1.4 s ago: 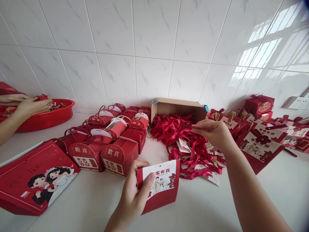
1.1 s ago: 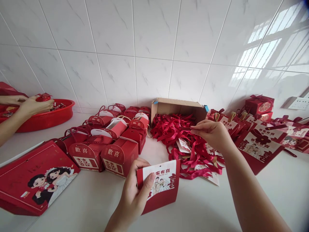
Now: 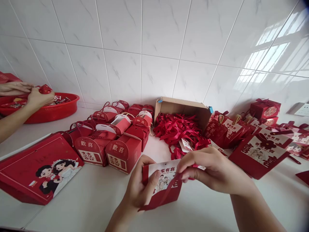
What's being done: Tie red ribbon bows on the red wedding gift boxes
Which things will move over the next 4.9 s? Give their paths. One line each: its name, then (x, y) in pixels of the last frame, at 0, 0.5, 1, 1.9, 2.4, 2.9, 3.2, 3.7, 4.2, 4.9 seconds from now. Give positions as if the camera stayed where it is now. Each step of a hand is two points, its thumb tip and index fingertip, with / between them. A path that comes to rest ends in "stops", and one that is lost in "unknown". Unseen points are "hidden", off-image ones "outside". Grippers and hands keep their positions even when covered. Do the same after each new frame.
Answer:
red gift box with white illustrated panel: (163, 184) (163, 185) (162, 186) (167, 191) (166, 191) (170, 190) (174, 189) (179, 180) (174, 195) outside
dark red ribbon handle strip: (171, 184) (165, 174) (161, 182) (166, 191) (166, 193) (166, 200) (169, 189) (143, 184) outside outside
left hand: (159, 170)/(155, 169) (157, 173)/(157, 170) (158, 174)/(159, 173) (160, 181)/(163, 178) (160, 180)/(164, 176) (161, 188)/(166, 185) (165, 200)/(161, 170) (142, 183)/(143, 190) (150, 198)/(153, 197) outside
right hand: (185, 174)/(178, 178) (179, 170)/(173, 171) (177, 173)/(171, 171) (183, 179)/(175, 180) (183, 179)/(176, 183) (180, 183)/(186, 174) (181, 175)/(190, 177) (182, 190)/(193, 190) (178, 226)/(184, 220) outside

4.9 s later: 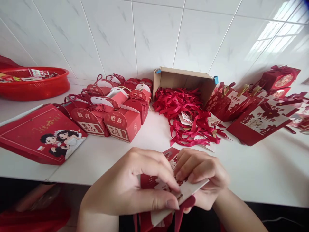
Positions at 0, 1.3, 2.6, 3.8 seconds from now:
red gift box with white illustrated panel: (171, 184) (177, 150) (173, 148) (169, 146)
dark red ribbon handle strip: (179, 216) (148, 152) (152, 169) (153, 164)
left hand: (179, 207)/(189, 199) (147, 161)/(157, 142) (158, 169)/(164, 153) (163, 168)/(165, 152)
right hand: (185, 209)/(194, 191) (180, 164)/(191, 163) (171, 167)/(181, 169) (172, 161)/(177, 166)

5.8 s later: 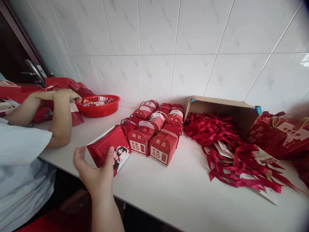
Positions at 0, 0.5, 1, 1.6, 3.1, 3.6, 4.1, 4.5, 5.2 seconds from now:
red gift box with bride and groom picture: (110, 150) (149, 158) (211, 171) (199, 170) (207, 173) (206, 172) (205, 172) (203, 173) (208, 169)
white and red paper tag: (224, 150) (224, 150) (224, 150) (224, 150) (231, 133) (237, 133) (233, 133) (232, 135) (231, 144)

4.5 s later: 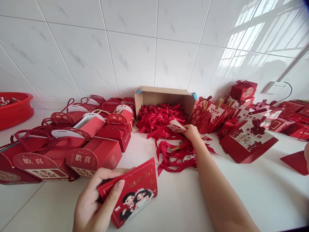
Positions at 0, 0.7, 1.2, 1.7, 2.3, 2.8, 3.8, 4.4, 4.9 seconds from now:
red gift box with bride and groom picture: (132, 191) (140, 182) (137, 182) (128, 187) (119, 198) stops
white and red paper tag: (176, 126) (173, 137) stops
red paper flower with gold pin: hidden (182, 111) (178, 118) (158, 119) (111, 160) (106, 165) (97, 164) (93, 167) (99, 166)
long red satin ribbon: hidden hidden (168, 144) (147, 143) (118, 142) (111, 174) (106, 200) (103, 183) (105, 184)
left hand: (122, 177)/(118, 178) (133, 168)/(132, 165) (129, 165)/(126, 145) (113, 164)/(111, 159) (115, 183)/(114, 175) (112, 179)/(109, 180) (95, 170)/(99, 171) (102, 178)/(95, 187) (104, 174)/(102, 186)
right hand: (183, 127)/(179, 129) (186, 114)/(183, 116) (181, 119)/(180, 120) (162, 116)/(168, 114) (110, 158)/(113, 163) (103, 159)/(111, 165) (104, 192)/(100, 158) (109, 183)/(90, 172) (103, 177)/(101, 166)

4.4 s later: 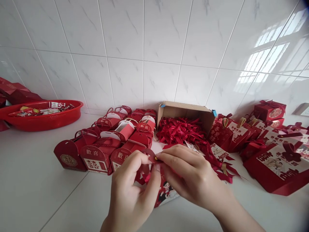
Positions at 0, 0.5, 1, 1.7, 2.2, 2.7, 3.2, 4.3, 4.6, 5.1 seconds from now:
red gift box with bride and groom picture: (166, 187) (166, 187) (166, 187) (166, 187) (169, 178) stops
red paper flower with gold pin: (152, 157) (153, 158) (155, 158) (174, 195) (205, 208) (210, 159) hidden hidden hidden hidden
long red satin ribbon: (144, 175) (144, 177) (143, 174) (153, 191) (167, 215) (197, 211) (195, 211) stops
dark red ribbon handle strip: hidden hidden hidden hidden hidden hidden (222, 133) (164, 159) (163, 159) (161, 160)
left hand: (154, 167)/(152, 172) (154, 165)/(154, 173) (155, 166)/(156, 171) (174, 183)/(172, 200) (160, 161)/(157, 156) (165, 167)/(157, 162) (163, 164)/(150, 165) (166, 159)/(167, 164) (165, 159)/(168, 161) (165, 160)/(169, 161)
right hand: (164, 170)/(154, 159) (159, 165)/(156, 158) (164, 167)/(158, 161) (179, 195)/(176, 200) (211, 203)/(214, 227) (217, 159)/(216, 162) (218, 135)/(220, 133) (182, 159)/(171, 165) (178, 159)/(168, 163) (177, 156)/(170, 160)

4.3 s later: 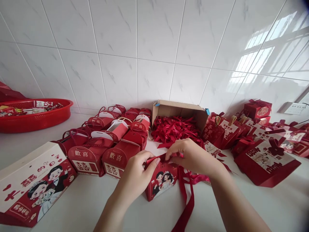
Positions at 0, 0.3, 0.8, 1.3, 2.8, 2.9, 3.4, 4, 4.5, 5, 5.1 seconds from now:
red gift box with bride and groom picture: (162, 177) (162, 177) (161, 177) (162, 167) (147, 182) (146, 182) (150, 181) (153, 181) (153, 163) stops
dark red ribbon handle strip: (157, 159) (156, 158) (154, 159) (161, 149) (140, 172) (140, 174) (147, 175) (147, 175) (152, 180) stops
left hand: (160, 158)/(160, 163) (159, 158)/(161, 160) (158, 159)/(162, 160) (161, 159)/(150, 141) (130, 169)/(136, 167) (129, 174)/(140, 167) (148, 171)/(152, 166) (147, 171)/(152, 167) (145, 172)/(147, 167) stops
right hand: (175, 158)/(164, 164) (171, 158)/(161, 163) (170, 155)/(163, 159) (162, 149)/(163, 151) (153, 183)/(150, 184) (155, 184)/(152, 184) (160, 177)/(158, 178) (161, 176)/(159, 177) (163, 167)/(153, 158) (162, 169)/(156, 167) (162, 170)/(157, 169)

